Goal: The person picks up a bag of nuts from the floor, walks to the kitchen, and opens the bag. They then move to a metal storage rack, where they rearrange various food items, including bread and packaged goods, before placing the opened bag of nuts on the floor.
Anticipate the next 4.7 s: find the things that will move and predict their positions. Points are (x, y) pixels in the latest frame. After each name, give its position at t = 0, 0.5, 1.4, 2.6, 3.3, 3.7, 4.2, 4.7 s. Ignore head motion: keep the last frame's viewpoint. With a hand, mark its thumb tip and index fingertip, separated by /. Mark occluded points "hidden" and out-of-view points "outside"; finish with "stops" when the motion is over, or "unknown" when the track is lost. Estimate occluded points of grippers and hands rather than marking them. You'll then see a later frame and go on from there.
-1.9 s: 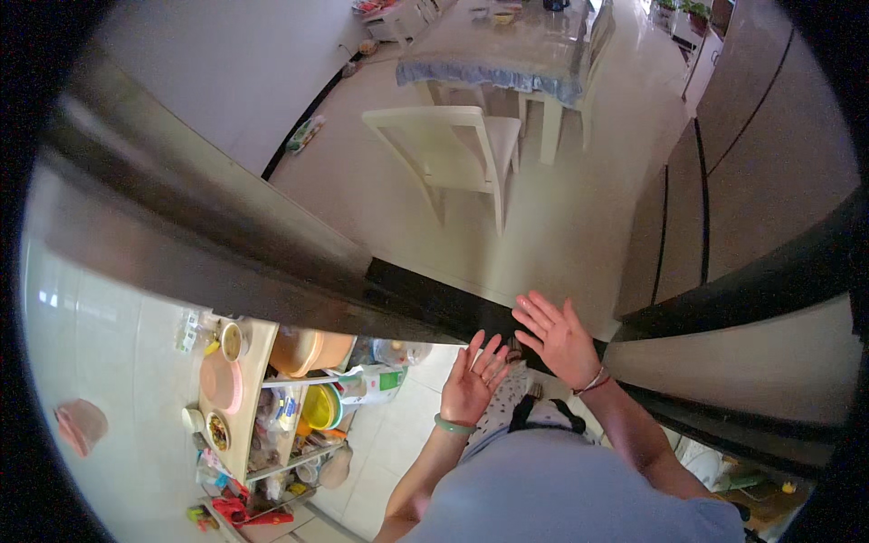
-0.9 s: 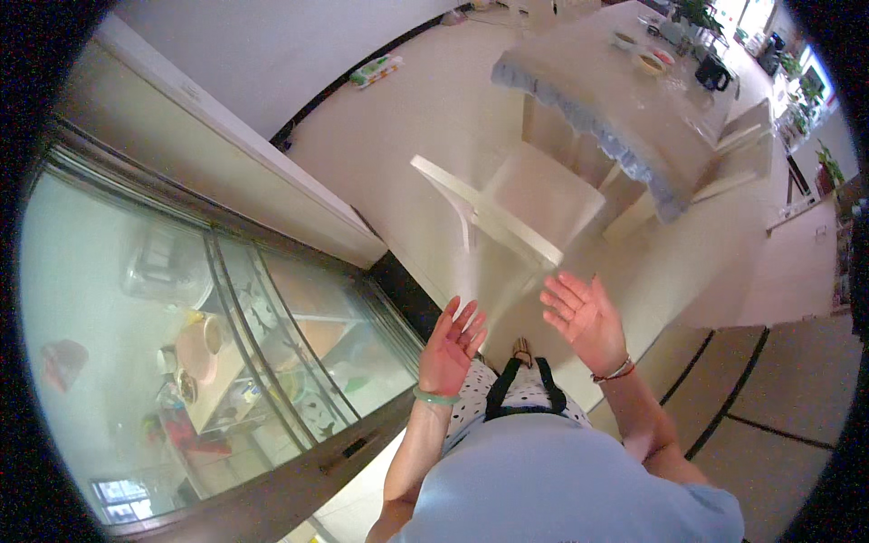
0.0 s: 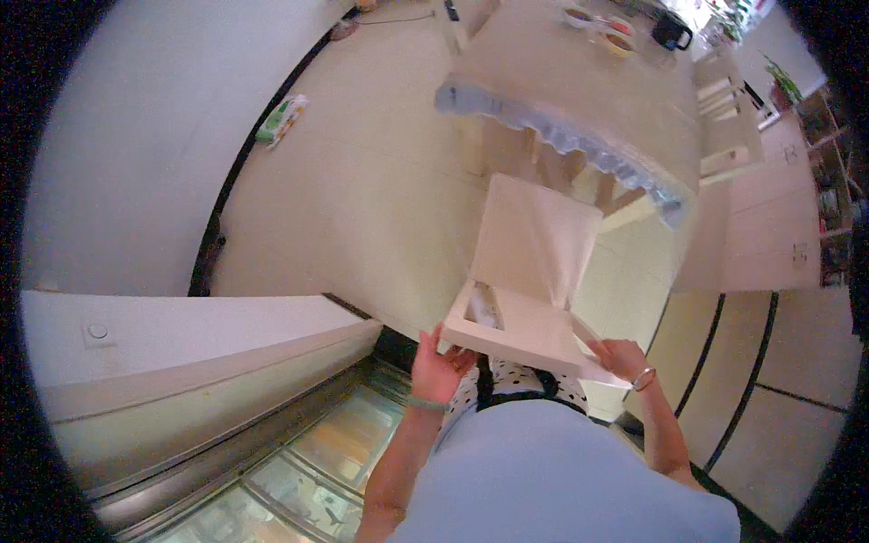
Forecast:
white wooden dining chair: (527, 285) (539, 249) (555, 234) stops
left hand: (421, 331)/(443, 322) (447, 243)/(469, 243) (342, 149)/(362, 151) (305, 45)/(314, 42) (317, 15)/(320, 14) (335, 6)/(339, 6) (337, 12)/(340, 12) (357, 35)/(360, 34)
right hand: (590, 348)/(598, 353) (598, 291)/(611, 311) (413, 111)/(397, 131) (328, 13)/(323, 22) outside outside (347, 9)/(349, 11) (358, 32)/(353, 33)

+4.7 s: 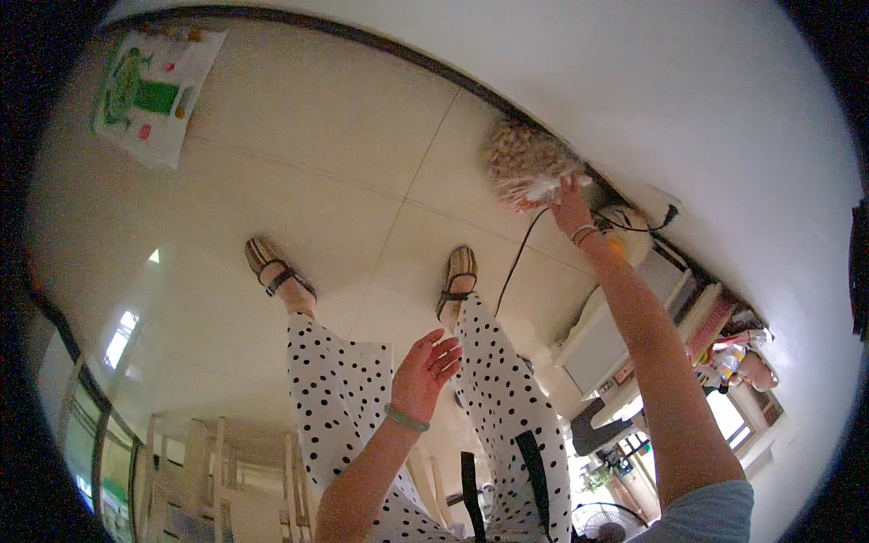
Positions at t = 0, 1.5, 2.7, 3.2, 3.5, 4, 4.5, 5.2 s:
clear plastic bag of peanuts: (530, 163) (131, 266) (88, 322) (108, 396) hidden (70, 404) hidden hidden
left hand: (425, 340)/(442, 329) (180, 316)/(192, 319) (133, 380)/(133, 390) (145, 458)/(147, 424) (143, 542)/(139, 510) (143, 528)/(142, 480) unknown
right hand: (548, 206)/(561, 180) (182, 121)/(202, 133) unknown

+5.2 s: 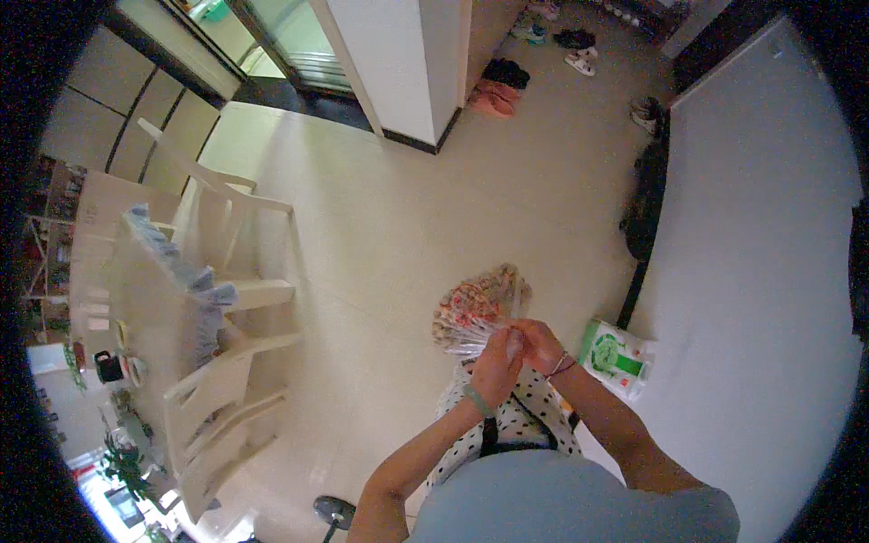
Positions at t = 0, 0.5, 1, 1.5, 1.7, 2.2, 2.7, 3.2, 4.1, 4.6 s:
clear plastic bag of peanuts: (478, 310) (451, 200) (310, 119) (258, 62) (231, 54) (192, 43) (178, 16) outside outside outside
left hand: (519, 349)/(511, 331) (456, 236)/(455, 218) (285, 157)/(312, 154) (243, 77)/(265, 73) (220, 75)/(236, 69) (183, 64)/(195, 55) (167, 29)/(184, 17) outside outside outside
right hand: (527, 324)/(507, 326) (468, 210)/(463, 210) (301, 87)/(298, 90) (258, 40)/(263, 39) (231, 35)/(231, 34) (192, 25)/(191, 28) outside outside outside outside

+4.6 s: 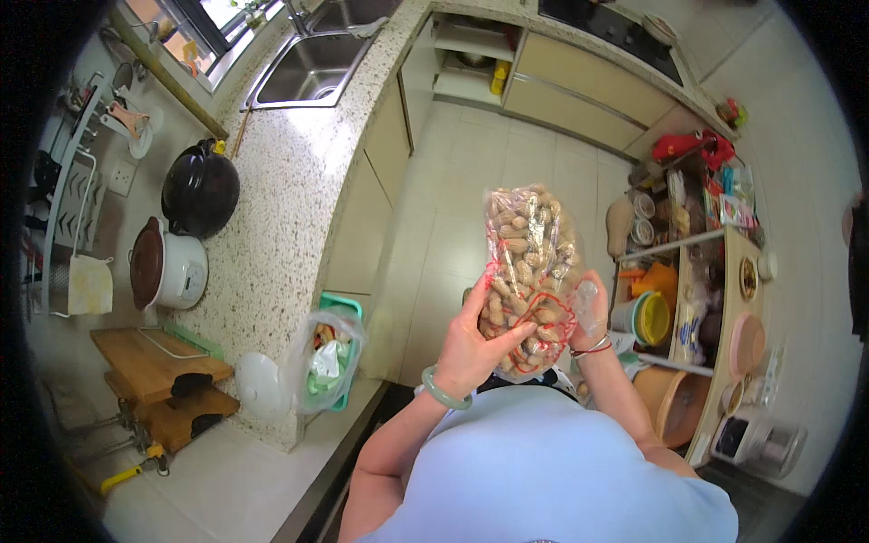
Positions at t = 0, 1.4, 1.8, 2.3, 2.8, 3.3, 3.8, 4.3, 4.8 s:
clear plastic bag of peanuts: (531, 278) (300, 122) (286, 119) (279, 129) (281, 133) (273, 130) (275, 127) (270, 125) (275, 130)
left hand: (532, 326)/(504, 268) (295, 123)/(291, 118) (264, 126)/(264, 125) (256, 140)/(257, 138) (280, 130)/(275, 132) (273, 132)/(273, 135) (284, 132)/(277, 131) (263, 128)/(262, 132) (276, 134)/(271, 129)
right hand: (580, 270)/(562, 269) (281, 104)/(290, 126) (312, 103)/(308, 104) (296, 120)/(289, 120) (296, 119)/(289, 117) (276, 123)/(273, 118) (282, 96)/(282, 101) (287, 115)/(283, 120) (279, 108)/(281, 116)

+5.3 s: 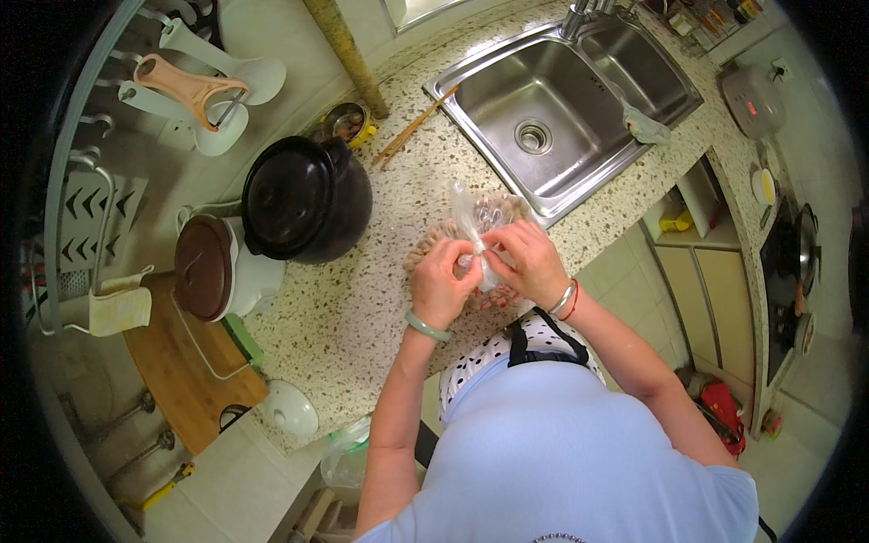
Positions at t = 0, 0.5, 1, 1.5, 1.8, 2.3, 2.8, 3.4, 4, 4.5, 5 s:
clear plastic bag of peanuts: (478, 252) (479, 254) (473, 252) (473, 246) (475, 247) (473, 248) (467, 250) (466, 251) (461, 254) (463, 264) (464, 269)
left hand: (478, 259)/(473, 252) (475, 260)/(473, 246) (467, 260)/(467, 246) (470, 266)/(467, 261) (452, 262)/(447, 259) (444, 265)/(438, 258) (456, 275)/(465, 251) (476, 280)/(472, 259) (456, 297)/(451, 283) (430, 322)/(416, 308) (372, 333)/(372, 320)
right hand: (494, 253)/(493, 240) (496, 247)/(501, 240) (494, 260)/(492, 244) (493, 266)/(491, 254) (491, 269)/(487, 257) (498, 265)/(496, 260) (491, 282)/(491, 261) (498, 271)/(486, 253) (516, 248)/(503, 232) (547, 223)/(540, 204) (581, 224)/(568, 223)

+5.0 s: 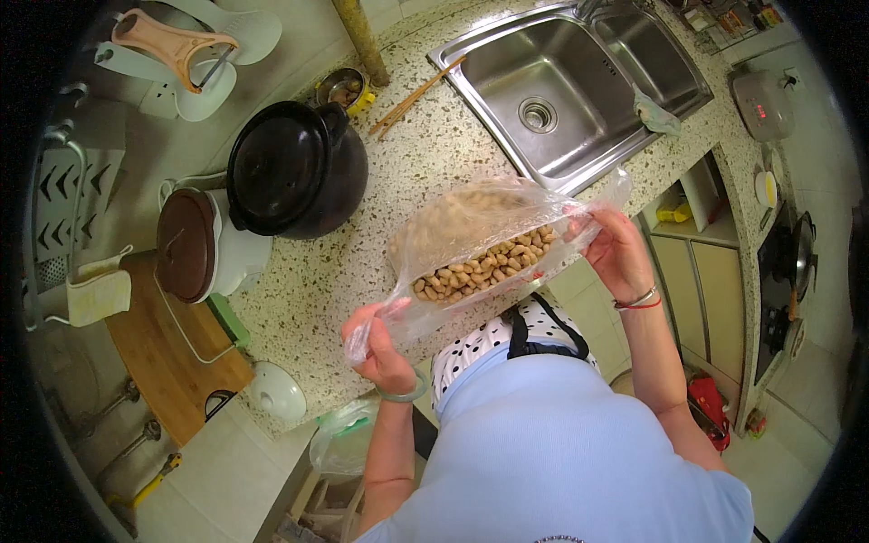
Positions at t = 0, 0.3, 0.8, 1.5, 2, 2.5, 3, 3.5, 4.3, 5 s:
left hand: (373, 319)/(373, 305) (371, 311)/(370, 290) (374, 310)/(376, 285) (380, 308)/(385, 288) (436, 344)/(358, 268) (448, 291)/(419, 249) (444, 256)/(437, 252) (500, 264)/(490, 242) (470, 254)/(473, 243) (413, 257)/(431, 257)
right hand: (599, 211)/(585, 208) (603, 205)/(587, 207) (568, 195)/(546, 197) (579, 191)/(554, 194) (588, 218)/(567, 183) (524, 263)/(528, 192) (497, 258)/(498, 219) (518, 247)/(514, 226) (504, 273)/(502, 236) (526, 256)/(516, 251)

